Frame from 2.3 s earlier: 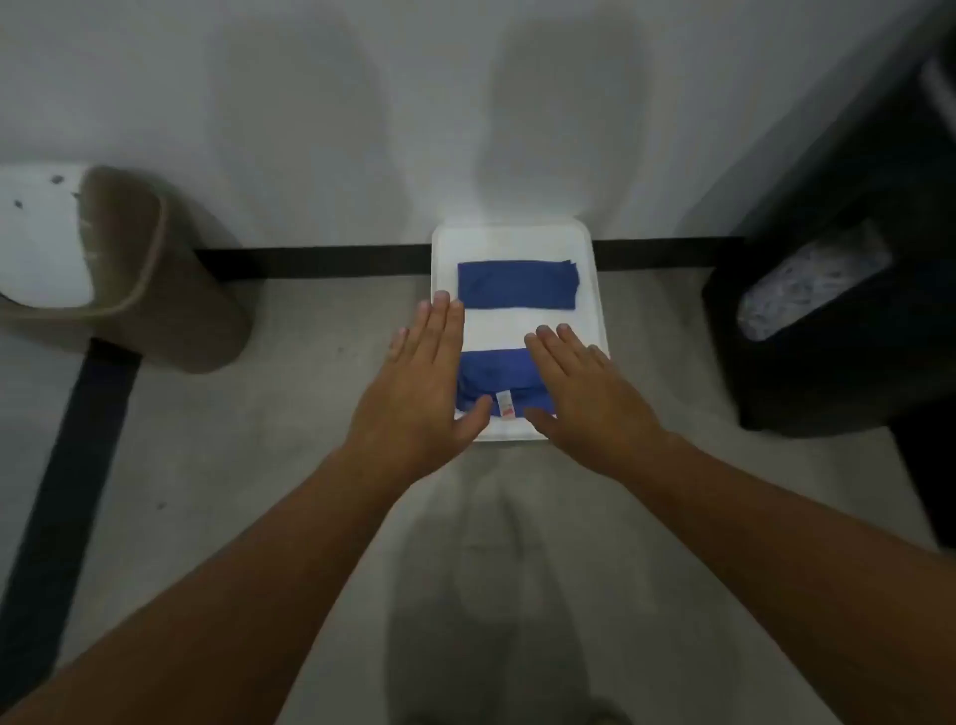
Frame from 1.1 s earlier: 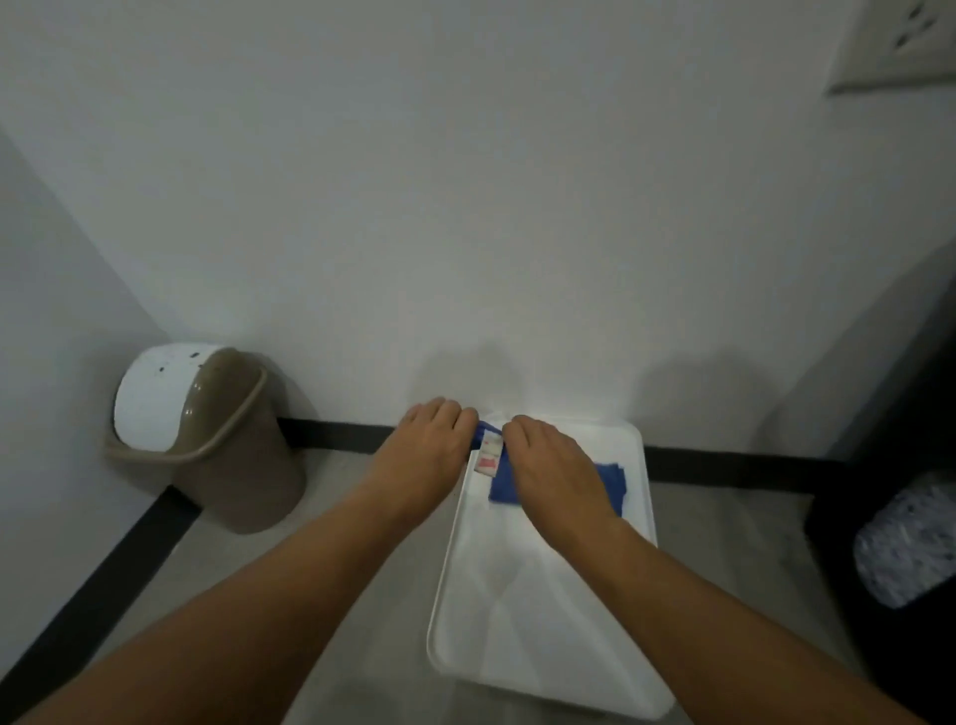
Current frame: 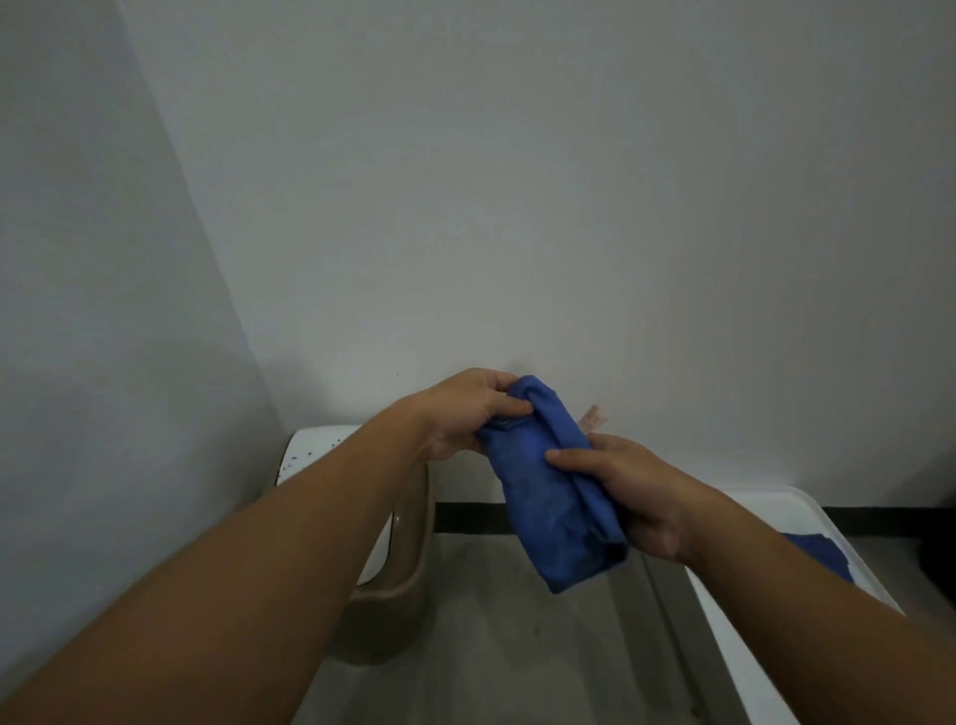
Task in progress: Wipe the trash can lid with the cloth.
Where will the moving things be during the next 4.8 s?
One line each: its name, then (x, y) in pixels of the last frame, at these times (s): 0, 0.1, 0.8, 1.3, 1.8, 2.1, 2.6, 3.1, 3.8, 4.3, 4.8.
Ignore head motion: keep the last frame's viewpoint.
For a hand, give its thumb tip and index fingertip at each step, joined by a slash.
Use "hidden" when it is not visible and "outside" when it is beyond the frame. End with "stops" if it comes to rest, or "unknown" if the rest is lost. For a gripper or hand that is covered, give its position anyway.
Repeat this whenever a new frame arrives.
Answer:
blue cloth with tag: (548, 483) (523, 474) (417, 424) (376, 381) (372, 463) (400, 517) (379, 450) (387, 599) (346, 505) (354, 441) (411, 599)
brown trash can with white lid: (373, 546) (373, 546) (373, 546) (349, 538) (362, 558) (376, 566) (384, 562) (386, 544) (384, 560) (386, 560) (386, 547)
left hand: (533, 405)/(547, 405) (510, 402)/(520, 401) (370, 367)/(376, 364) (320, 422)/(327, 414) (331, 447)/(316, 452) (337, 459)/(323, 457) (324, 461)/(338, 458) (330, 459)/(339, 454) (321, 469)/(332, 482) (326, 455)/(334, 459) (330, 457)/(339, 453)
right hand: (542, 452)/(531, 451) (519, 451)/(512, 449) (409, 400)/(407, 402) (390, 369)/(382, 353) (376, 500)/(362, 443) (431, 544)/(382, 505) (361, 469)/(343, 431) (397, 613)/(358, 594) (349, 551)/(324, 500) (367, 448)/(366, 438) (437, 619)/(396, 586)

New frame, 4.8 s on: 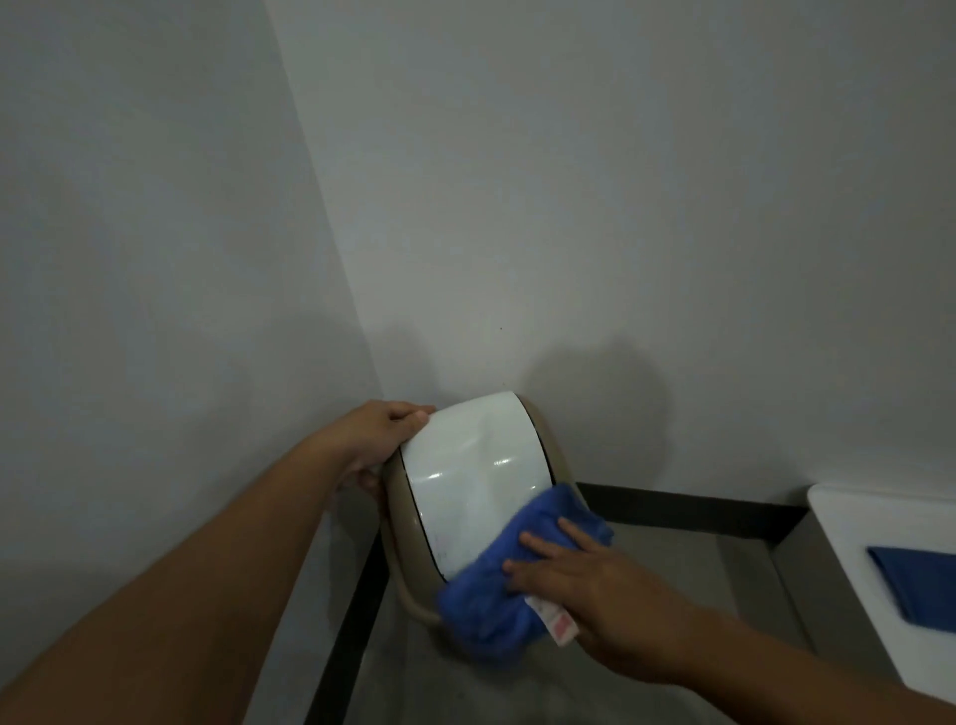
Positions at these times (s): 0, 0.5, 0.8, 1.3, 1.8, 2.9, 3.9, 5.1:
blue cloth with tag: (515, 576) (594, 441) (549, 458) (480, 536) (488, 562) (523, 367) (566, 418) (446, 577)
brown trash can with white lid: (481, 516) (491, 517) (486, 521) (500, 515) (499, 511) (500, 522) (499, 517) (510, 505)
left hand: (427, 411)/(435, 410) (453, 406)/(443, 381) (489, 429)/(460, 392) (485, 424)/(463, 395) (484, 425)/(464, 393) (461, 403)/(449, 379) (482, 428)/(462, 399) (510, 437)/(456, 431)
right hand: (543, 603)/(497, 559) (599, 425)/(592, 423) (533, 518)/(542, 466) (490, 572)/(478, 555) (519, 579)/(495, 558) (531, 392)/(521, 380) (584, 424)/(576, 431) (427, 629)/(426, 570)

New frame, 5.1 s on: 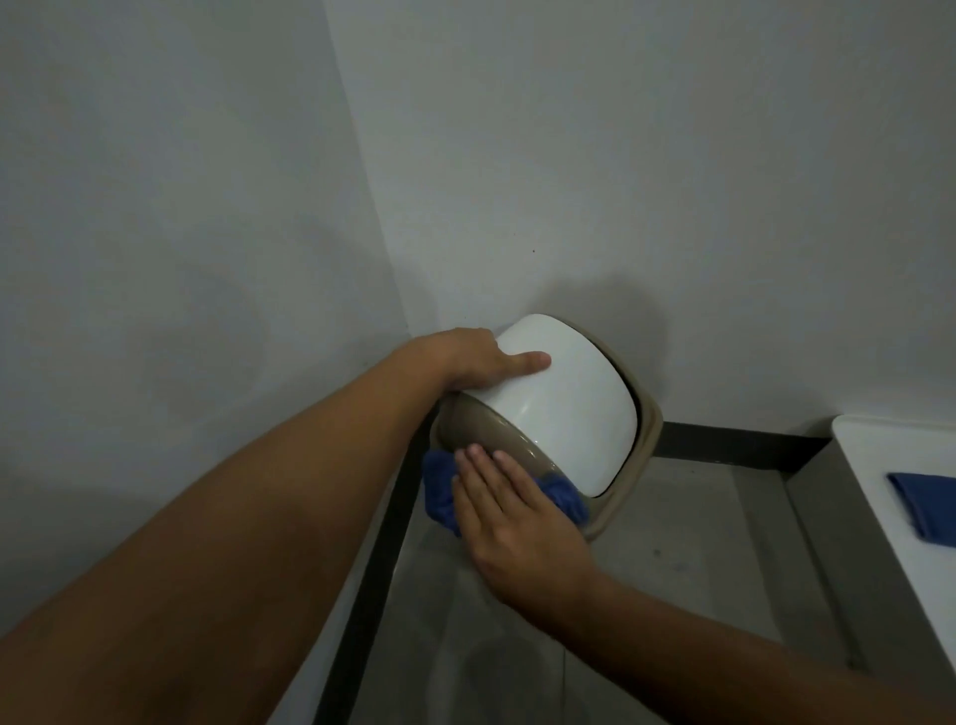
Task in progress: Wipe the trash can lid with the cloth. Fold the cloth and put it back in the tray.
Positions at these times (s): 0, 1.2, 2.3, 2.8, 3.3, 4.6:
blue cloth with tag: (485, 490) (498, 495) (635, 420) (658, 537) (616, 385) (943, 465)
brown trash can with white lid: (545, 426) (548, 424) (511, 459) (492, 450) (485, 449) (456, 442)
left hand: (548, 358)/(489, 357) (552, 362)/(490, 362) (502, 362)/(470, 335) (503, 348)/(494, 320) (496, 346)/(491, 321) (839, 377)/(826, 409)
right hand: (469, 536)/(465, 484) (477, 573)/(483, 549) (629, 409)/(610, 385) (629, 498)/(603, 470) (600, 426)/(586, 383) (901, 470)/(871, 473)

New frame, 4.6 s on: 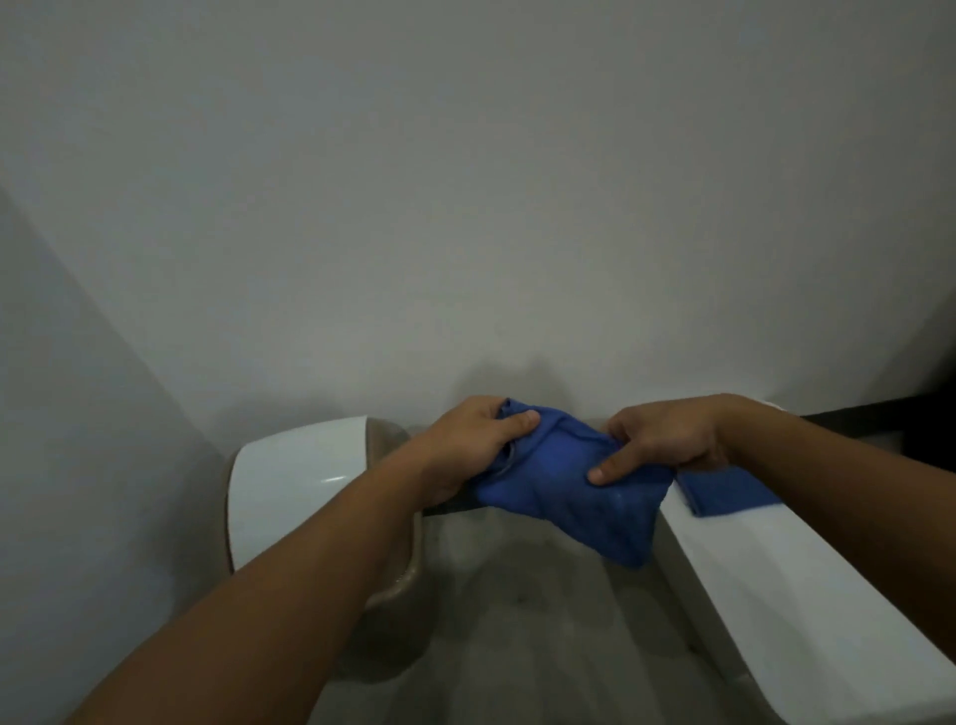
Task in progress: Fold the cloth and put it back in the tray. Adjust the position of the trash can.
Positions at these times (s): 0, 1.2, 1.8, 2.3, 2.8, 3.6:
blue cloth with tag: (571, 481) (819, 582) (855, 591) (794, 617) hidden hidden
brown trash can with white lid: (321, 531) (321, 531) (321, 531) (321, 531) (372, 529) (333, 517)
left hand: (536, 416)/(540, 443) (802, 655)/(786, 660) (855, 626)/(803, 560) (576, 438)/(559, 370) (312, 492)/(298, 430) (225, 495)/(228, 440)
right hand: (585, 483)/(585, 487) (885, 616)/(840, 576) (867, 601)/(829, 542) (567, 486)/(567, 404) (348, 551)/(382, 449) (263, 549)/(315, 447)

